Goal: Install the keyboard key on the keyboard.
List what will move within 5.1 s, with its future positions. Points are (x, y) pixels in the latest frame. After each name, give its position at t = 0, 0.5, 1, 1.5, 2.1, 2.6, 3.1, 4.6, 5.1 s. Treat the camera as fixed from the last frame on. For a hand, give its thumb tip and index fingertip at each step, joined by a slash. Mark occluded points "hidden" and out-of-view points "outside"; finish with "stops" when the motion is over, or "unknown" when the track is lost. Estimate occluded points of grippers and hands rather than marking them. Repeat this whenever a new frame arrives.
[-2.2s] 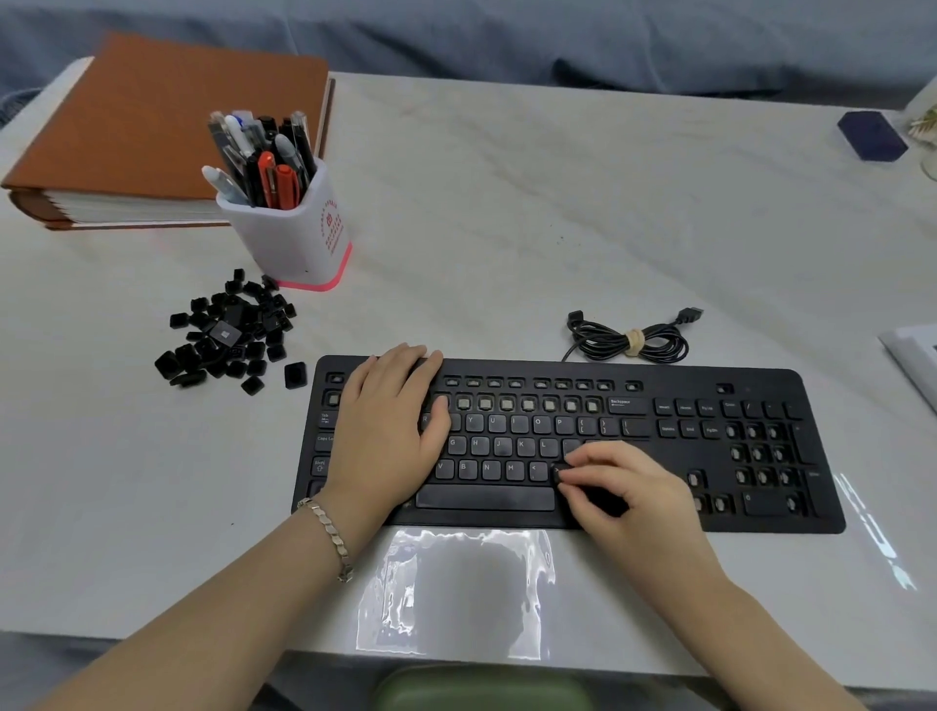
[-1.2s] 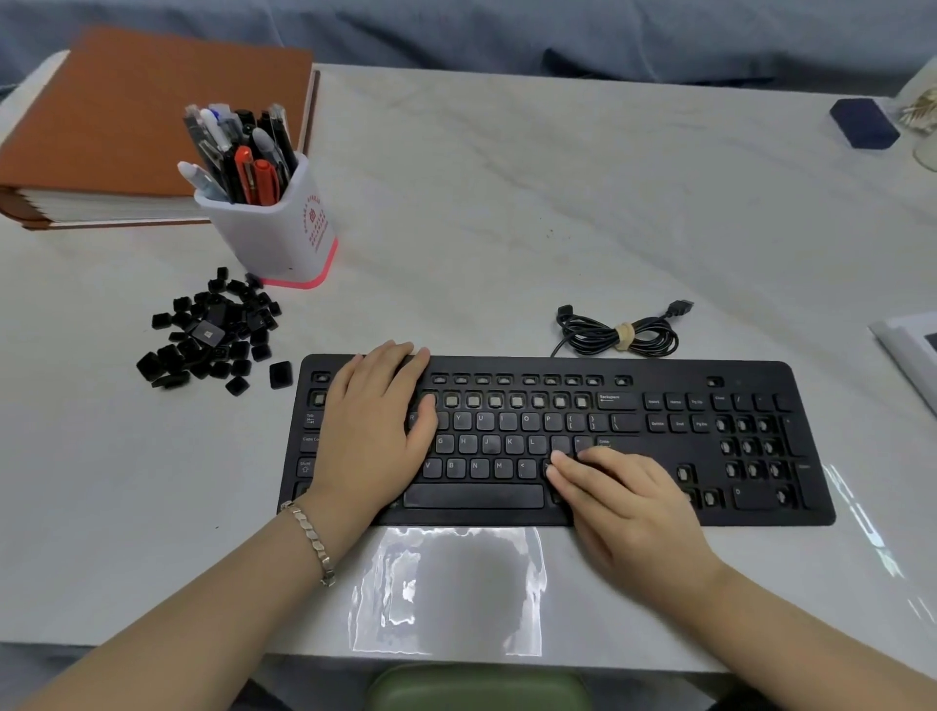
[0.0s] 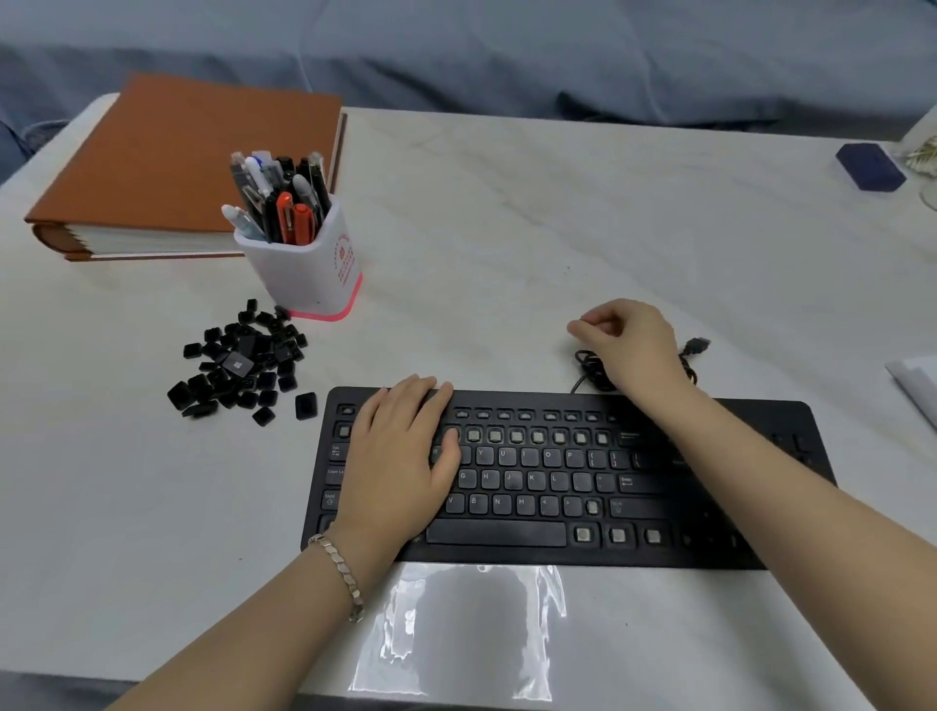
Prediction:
small black keycap: (583, 334) (622, 469) (637, 493) (642, 488) (596, 507) (600, 509) (580, 510) stops
black Ctrl keycap: (306, 406) (306, 406) (306, 406) (306, 406) (306, 406) (306, 406) (306, 406) (461, 447) (461, 482)
small black keycap: (263, 416) (263, 416) (263, 416) (263, 416) (263, 416) (263, 416) (263, 416) (337, 455) (379, 484)
left hand: (448, 425)/(446, 392) (449, 427)/(444, 391) (447, 425)/(443, 391) (447, 425)/(443, 391) (448, 424)/(442, 391) (448, 426)/(442, 391) (438, 424)/(439, 395) (348, 434)/(376, 439) (451, 474)/(449, 493)
right hand: (570, 321)/(576, 323) (602, 486)/(603, 448) (615, 509)/(622, 486) (628, 504)/(619, 481) (590, 514)/(583, 501) (605, 505)/(592, 484) (568, 471)/(558, 476) (470, 440)/(451, 418) (453, 495)/(445, 461)

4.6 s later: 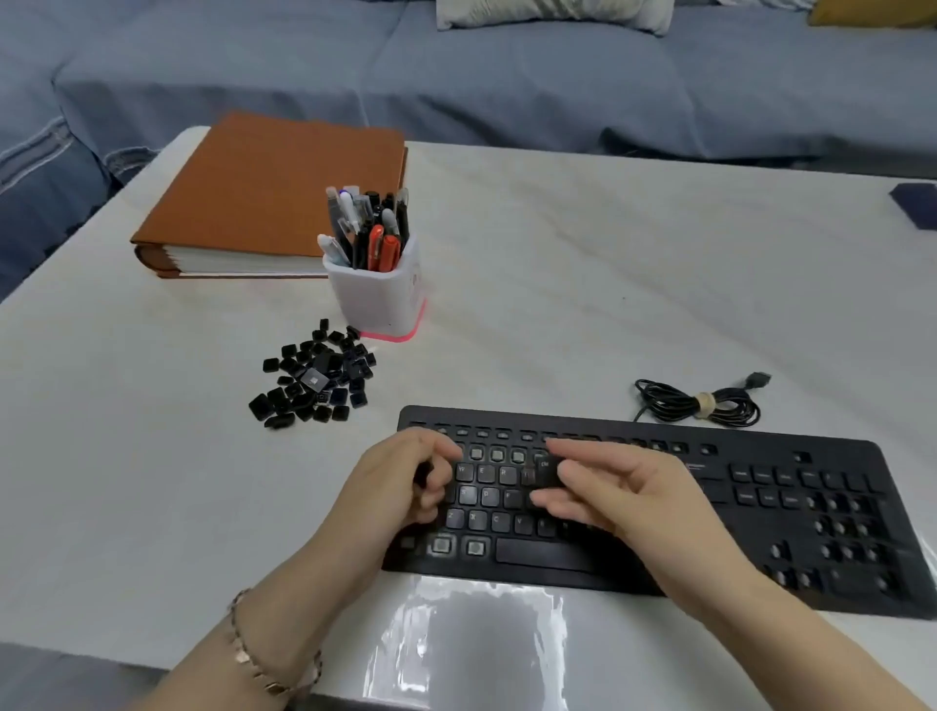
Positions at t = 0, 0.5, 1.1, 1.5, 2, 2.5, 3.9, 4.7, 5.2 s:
black Ctrl keycap: (548, 471) (550, 504) (504, 511) (410, 539) (401, 543) (405, 541) hidden hidden hidden
small black keycap: (423, 472) (472, 501) (371, 499) (336, 536) (338, 540) (342, 534) (471, 506) (540, 467) (520, 442)
left hand: (429, 452)/(458, 458) (536, 496)/(538, 514) (418, 481)/(424, 492) (387, 514)/(397, 530) (396, 531)/(387, 537) (397, 532)/(385, 538) (478, 536)/(463, 498) (455, 447)/(400, 401) (484, 439)/(405, 380)
right hand: (554, 464)/(538, 442) (539, 517)/(535, 483) (491, 528)/(490, 509) (404, 560)/(404, 532) (392, 563)/(397, 539) (404, 521)/(403, 523) (470, 524)/(467, 497) (532, 484)/(528, 467) (516, 451)/(508, 433)

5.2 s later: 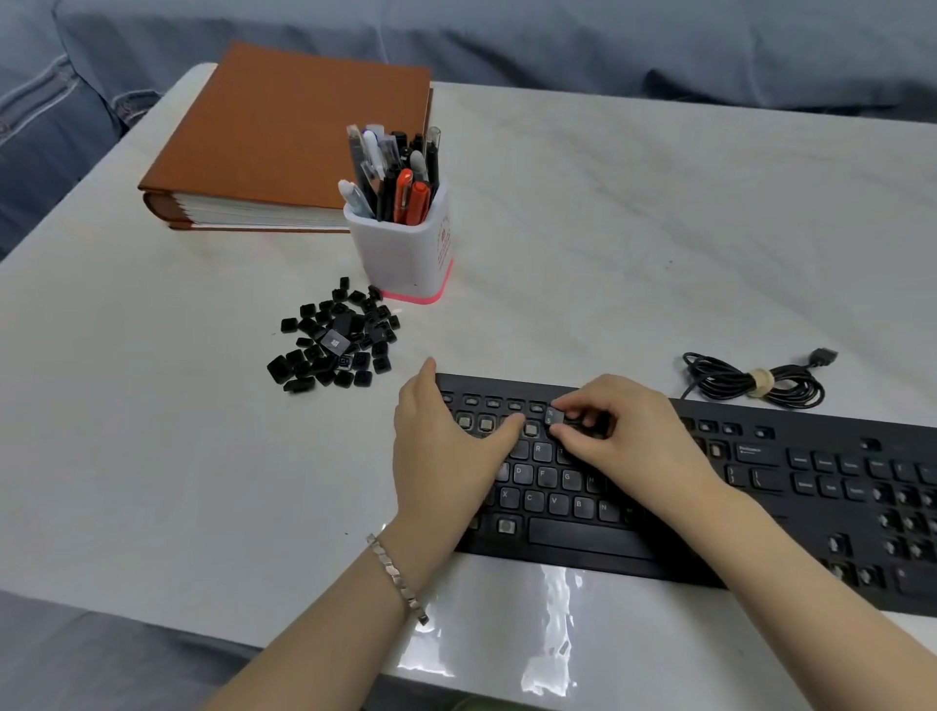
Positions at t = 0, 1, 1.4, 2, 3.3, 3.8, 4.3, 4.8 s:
black Alt keycap: hidden hidden hidden hidden (353, 391) (460, 399) (554, 445) (566, 463)
black Alt keycap: hidden hidden hidden hidden hidden hidden (484, 430) (472, 453)
left hand: (517, 411)/(432, 346) (513, 426)/(433, 353) (494, 434)/(444, 369) (496, 434)/(464, 385) (365, 383)/(360, 374) (452, 407)/(458, 399) (482, 416)/(501, 400) (487, 461)/(495, 435)
right hand: (551, 426)/(543, 407) (548, 425)/(538, 411) (547, 427)/(542, 407) (545, 420)/(550, 420) (562, 415)/(556, 388) (508, 417)/(496, 374) (539, 467)/(543, 429) (551, 491)/(566, 452)

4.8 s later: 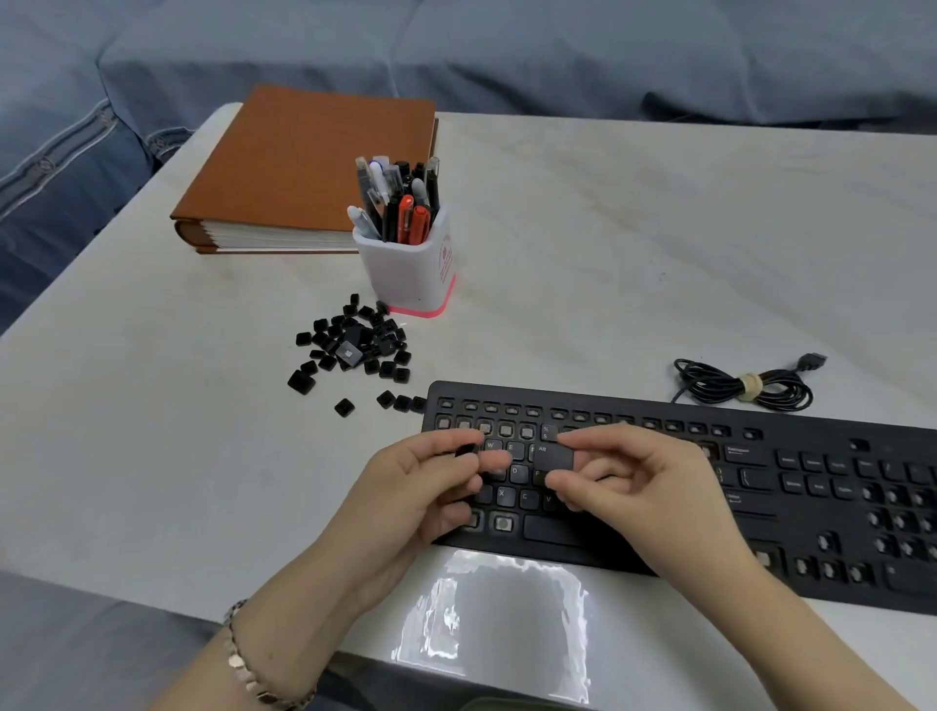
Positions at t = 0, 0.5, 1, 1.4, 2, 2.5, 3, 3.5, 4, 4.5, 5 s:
black Alt keycap: (552, 457) (538, 514) (518, 524) (506, 521) stops
black Alt keycap: (467, 452) (453, 483) (384, 507) (365, 501) hidden hidden hidden (380, 472) (596, 521) (746, 539) (691, 550)
left hand: (481, 458)/(489, 435) (440, 459)/(493, 474) (380, 489)/(416, 490) (392, 479)/(411, 485) (496, 513)/(434, 462) (491, 508)/(430, 453) (494, 510)/(432, 459) (402, 460)/(396, 431) (583, 508)/(620, 511) (622, 515)/(631, 478) (626, 555)/(648, 520)
right hand: (539, 485)/(550, 447) (528, 540)/(531, 511) (511, 538)/(518, 509) (503, 539)/(508, 509) (489, 517)/(486, 502) (499, 500)/(490, 504) (492, 504)/(494, 508) (503, 506)/(504, 513) (600, 537)/(575, 485) (738, 562)/(736, 530) (691, 567)/(675, 537)

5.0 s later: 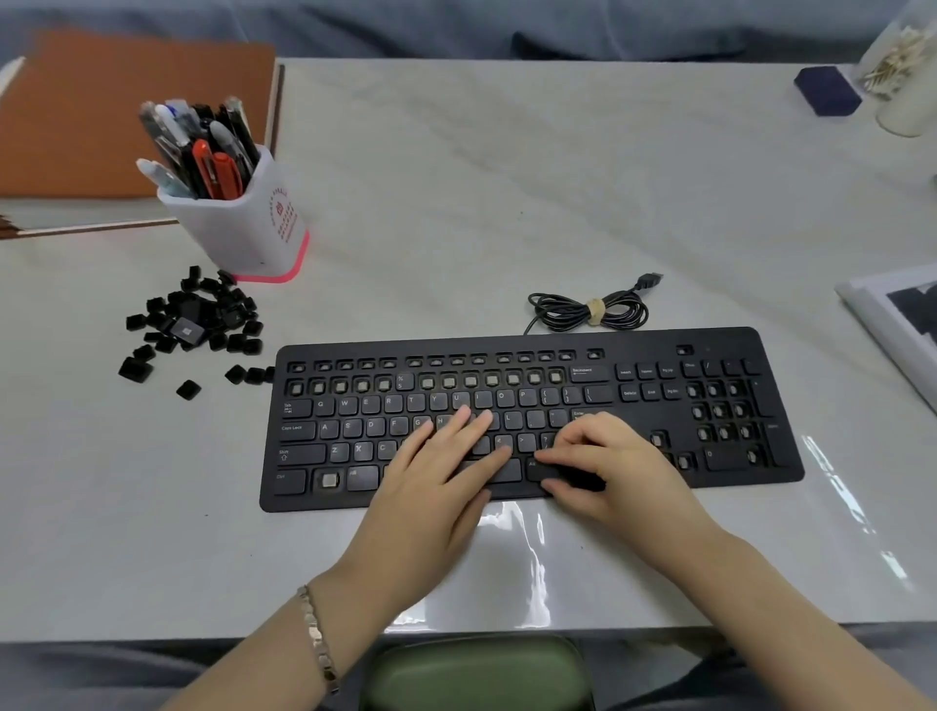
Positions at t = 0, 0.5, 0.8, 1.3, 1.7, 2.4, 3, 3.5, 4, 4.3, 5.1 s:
black arrow keycap: (236, 374) (236, 374) (236, 374) (236, 374) (236, 374) (237, 373) (256, 312) (394, 371) (442, 396) (470, 408) (677, 432)
small black keycap: (189, 388) (189, 388) (189, 388) (189, 388) (189, 388) (182, 396) (188, 401) (318, 391) (391, 399) (394, 412) (530, 441)
small black keycap: (255, 375) (255, 375) (255, 375) (255, 375) (255, 375) (260, 353) (266, 328) (442, 375) (492, 399) (509, 413) (738, 444)
left hand: (485, 485)/(505, 449) (482, 486)/(510, 449) (478, 500)/(526, 453) (485, 489)/(526, 456) (374, 431)/(404, 405) (190, 393)/(184, 368) (211, 404)/(194, 378) (310, 385)/(327, 371) (403, 407)/(414, 377) (403, 416)/(420, 398) (536, 451)/(549, 436)
right hand: (542, 484)/(532, 460) (541, 471)/(532, 455) (535, 467)/(525, 448) (536, 461)/(540, 456) (486, 425)/(471, 423) (234, 372)/(229, 350) (255, 313)/(234, 307) (394, 373)/(370, 352) (429, 427)/(417, 379) (458, 430)/(440, 398) (675, 434)/(668, 427)

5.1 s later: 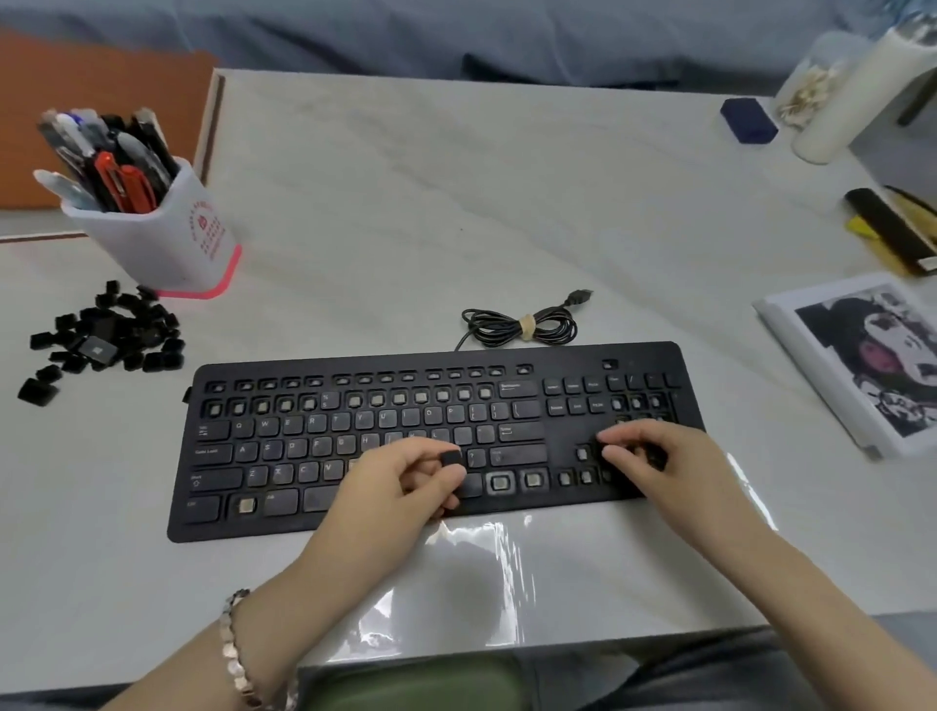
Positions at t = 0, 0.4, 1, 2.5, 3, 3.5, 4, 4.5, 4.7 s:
small black keycap: (452, 459) (437, 467) (436, 468) (458, 446) (483, 449) (495, 483) (577, 473) (645, 444) (643, 445)
small black keycap: (654, 456) (637, 453) hidden hidden (596, 445) hidden hidden hidden hidden
left hand: (459, 469)/(470, 454) (444, 476)/(457, 458) (443, 476)/(456, 459) (466, 463)/(475, 437) (492, 473)/(505, 440) (489, 483)/(519, 487) (536, 453)/(552, 429) (503, 436)/(475, 398) (503, 439)/(474, 397)
right hand: (599, 447)/(591, 440) (583, 447)/(575, 443) (590, 466)/(586, 444) (569, 449)/(581, 440) (514, 450)/(512, 420) (494, 495)/(470, 472) (573, 487)/(573, 466) (638, 458)/(636, 441) (634, 456)/(634, 442)

